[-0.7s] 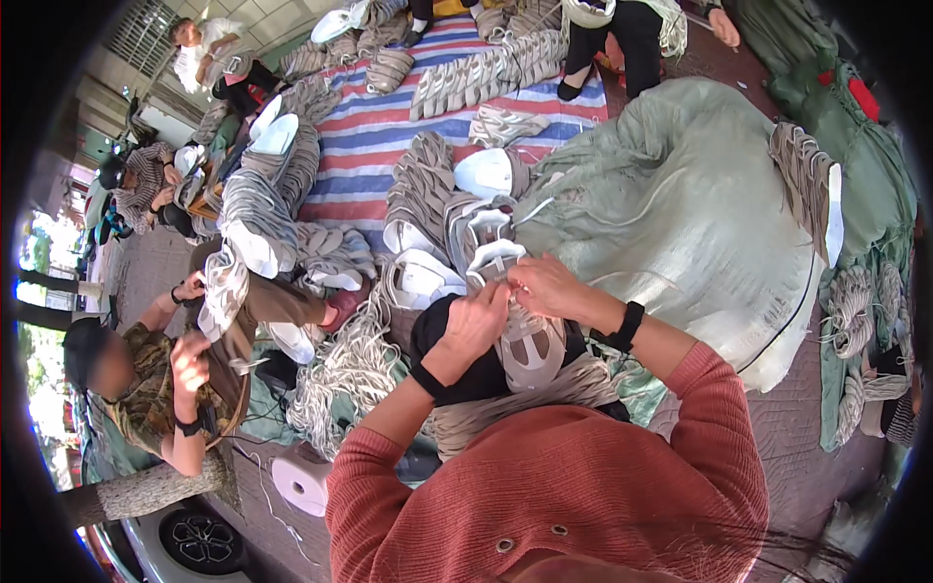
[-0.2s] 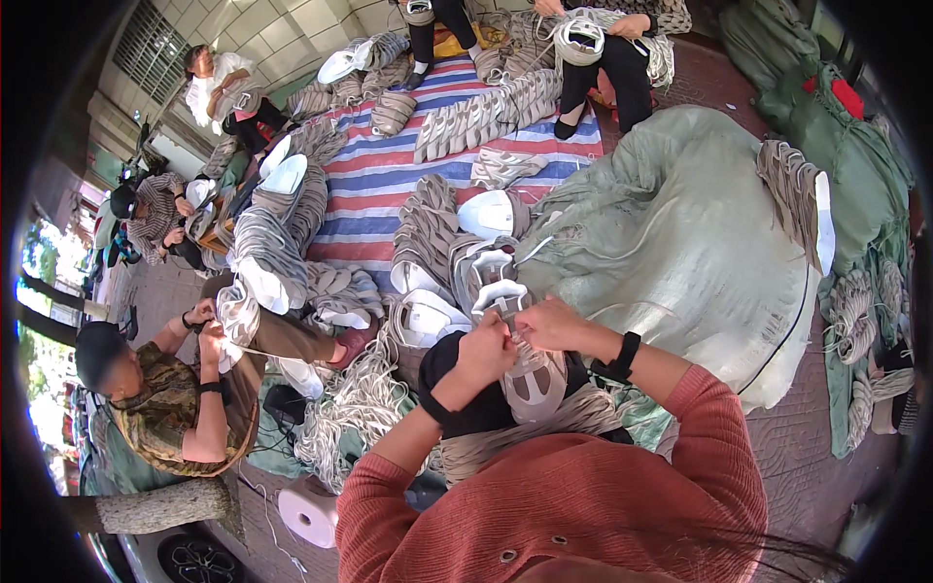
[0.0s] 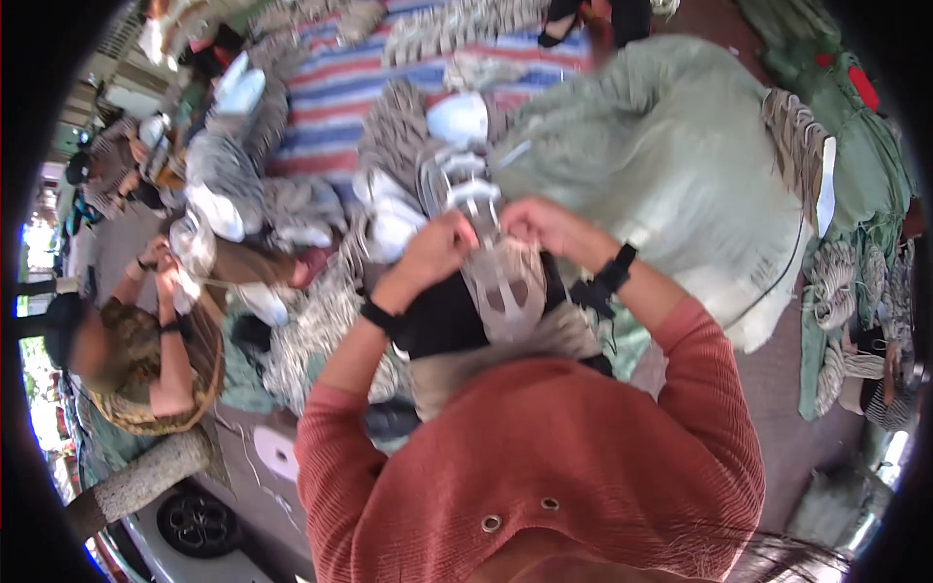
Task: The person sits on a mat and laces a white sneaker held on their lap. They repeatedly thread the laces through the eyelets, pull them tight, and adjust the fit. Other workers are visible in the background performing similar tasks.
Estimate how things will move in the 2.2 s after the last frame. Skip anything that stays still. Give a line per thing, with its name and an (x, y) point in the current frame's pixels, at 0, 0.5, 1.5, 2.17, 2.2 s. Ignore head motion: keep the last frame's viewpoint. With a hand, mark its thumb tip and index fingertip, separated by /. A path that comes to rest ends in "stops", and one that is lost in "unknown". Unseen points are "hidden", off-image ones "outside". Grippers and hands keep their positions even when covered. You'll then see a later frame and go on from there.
left hand: (470, 245)/(469, 244) (475, 250)/(472, 239) (477, 256)/(482, 253) (497, 246)/(496, 236) (501, 249)/(499, 240)

